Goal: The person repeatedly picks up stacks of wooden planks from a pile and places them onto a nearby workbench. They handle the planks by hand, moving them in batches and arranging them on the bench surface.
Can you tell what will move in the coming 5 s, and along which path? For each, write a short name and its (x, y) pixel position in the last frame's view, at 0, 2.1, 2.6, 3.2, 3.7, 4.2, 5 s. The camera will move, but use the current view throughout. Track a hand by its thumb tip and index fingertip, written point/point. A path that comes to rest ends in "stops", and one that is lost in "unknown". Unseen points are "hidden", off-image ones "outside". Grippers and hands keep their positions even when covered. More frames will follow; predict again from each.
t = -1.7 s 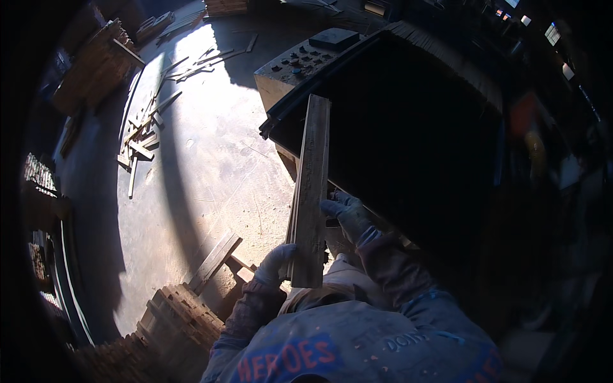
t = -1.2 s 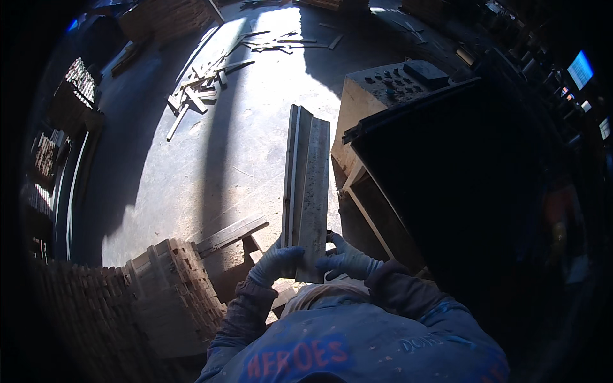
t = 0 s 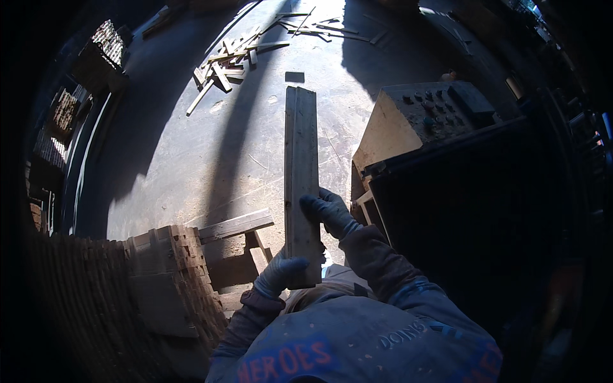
small bunch of wooden planks: (303, 187) (316, 37) hidden hidden hidden hidden hidden
large batch of wooden planks: hidden (166, 297) (166, 297) (170, 307) (161, 306) (155, 304) (143, 288)
left hand: (306, 262)/(317, 241) (271, 233)/(251, 219) (242, 353)/(243, 353) (176, 333)/(178, 333) (167, 327)/(171, 325) (159, 315)/(163, 312) (164, 295)/(157, 298)
right hand: (306, 196)/(301, 191) (333, 58)/(325, 56) (215, 274)/(209, 266) (155, 282)/(153, 272) (148, 286)/(149, 285) (152, 297)/(153, 292) (151, 280)/(139, 263)

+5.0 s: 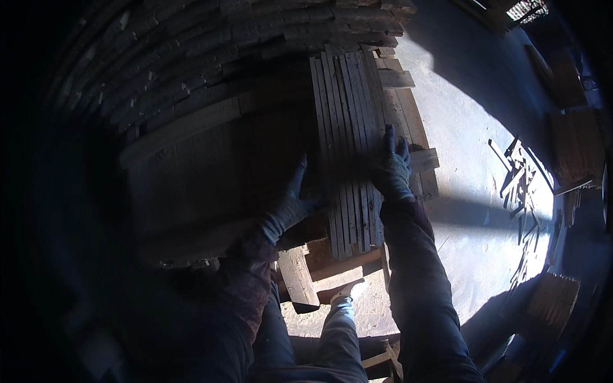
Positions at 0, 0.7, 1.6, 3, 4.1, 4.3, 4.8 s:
large batch of wooden planks: (351, 153) (204, 136) (204, 136) (204, 136) (346, 139) (333, 129) (322, 126)
left hand: (326, 203)/(306, 158) (113, 225)/(118, 214) (130, 212)/(134, 209) (143, 241)/(151, 232) (319, 161)/(266, 131) (291, 161)/(249, 142) (276, 151)/(256, 143)
right hand: (356, 157)/(392, 126) (178, 145)/(172, 112) (217, 223)/(230, 186) (407, 158)/(419, 149) (395, 161)/(396, 151) (381, 176)/(385, 163) (378, 180)/(386, 160)

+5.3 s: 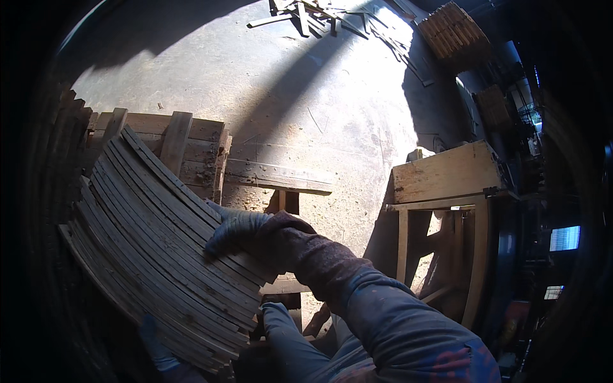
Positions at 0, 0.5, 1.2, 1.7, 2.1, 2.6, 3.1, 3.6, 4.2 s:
large batch of wooden planks: (163, 249) (477, 216) (506, 266) hidden hidden hidden hidden hidden hidden
left hand: (155, 318)/(157, 305) (434, 254)/(422, 227) (517, 246)/(513, 232) (473, 237)/(467, 218) (170, 297)/(145, 291) (128, 256)/(104, 239) (183, 231)/(164, 235) (197, 342)/(187, 357) (173, 359)/(169, 374)
right hand: (221, 256)/(201, 212) (488, 276)/(491, 244) (498, 293)/(495, 301) (503, 233)/(507, 231) (325, 220)/(301, 193) (217, 207)/(188, 186) (160, 212)/(157, 200) (178, 137)/(177, 130) (179, 216)/(175, 207)

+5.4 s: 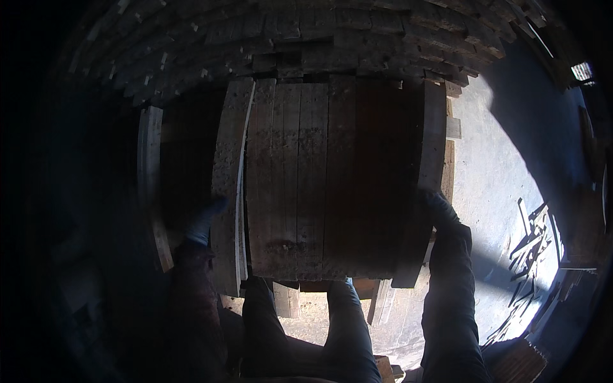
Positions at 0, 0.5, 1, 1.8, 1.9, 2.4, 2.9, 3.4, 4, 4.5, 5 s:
large batch of wooden planks: (326, 182) (228, 200) (201, 187) (190, 182) (190, 182) (190, 182) (192, 192) (212, 189) (192, 215) outside outside
left hand: (217, 203)/(222, 194) (197, 202)/(168, 187) (168, 207)/(156, 190) (279, 198)/(283, 192) (289, 200)/(291, 196) (309, 215)/(311, 199) (140, 203)/(123, 183) (159, 204)/(161, 199) (134, 227)/(140, 221) outside outside
right hand: (436, 193)/(428, 185) (245, 222)/(280, 190) (197, 212)/(213, 175) (386, 194)/(386, 185) (378, 193)/(376, 184) (348, 203)/(353, 180) (241, 203)/(273, 172) (241, 207)/(260, 185) (206, 259)/(238, 228) outside outside

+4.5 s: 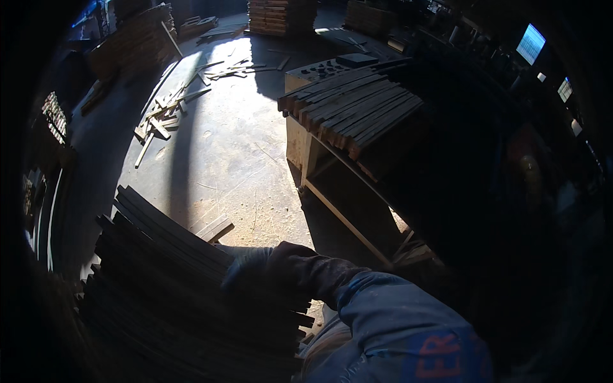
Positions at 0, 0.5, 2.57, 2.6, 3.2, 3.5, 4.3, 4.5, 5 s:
large batch of wooden planks: (187, 302) (417, 174) (438, 170) (438, 170) (438, 170) hidden hidden hidden hidden
bundle of wooden slats: hidden hidden hidden hidden hidden (152, 312) (152, 312) (152, 312) (147, 300)
left hand: (185, 358)/(179, 350) (407, 160)/(391, 134) (326, 79)/(321, 81) (324, 81)/(318, 83) (195, 187)/(196, 195) (263, 311)/(266, 319) (249, 367)/(236, 375) (225, 371)/(208, 378) outside
right hand: (224, 288)/(199, 262) (460, 226)/(455, 219) (484, 228)/(490, 234) (483, 225)/(489, 231) (433, 159)/(439, 160) (386, 154)/(386, 151) (250, 244)/(240, 236) (191, 310)/(181, 294) (155, 313)/(149, 296)

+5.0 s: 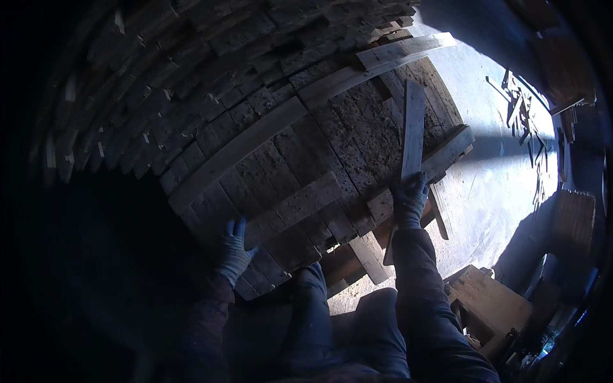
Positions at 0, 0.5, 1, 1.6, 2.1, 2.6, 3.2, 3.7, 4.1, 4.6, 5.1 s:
bundle of wooden slats: (410, 158) (427, 179) (461, 145) (475, 135) (453, 139) (333, 168) (329, 162) (336, 154) (332, 161) (335, 165) (335, 165)
small stack of wooden planks: hidden hidden hidden hidden hidden (418, 100) (418, 100) (418, 100) (443, 98) (426, 107) (406, 139)
left hand: (260, 246)/(247, 213) (244, 172)/(234, 134) (392, 62)/(399, 30) (355, 92)/(334, 61) (375, 115)/(355, 83) (373, 185)/(322, 166) (367, 189)/(327, 166) (375, 186)/(334, 161) (347, 189)/(309, 179) (314, 215)/(280, 207) (201, 259)/(202, 248)
right hand: (395, 179)/(421, 172) (413, 174)/(442, 179) (453, 148)/(467, 147) (473, 148)/(482, 142) (452, 163)/(456, 146) (366, 209)/(360, 182) (417, 137)/(407, 118) (451, 94)/(455, 94) (449, 95)/(443, 97) (436, 110)/(426, 112) (398, 161)/(419, 135)

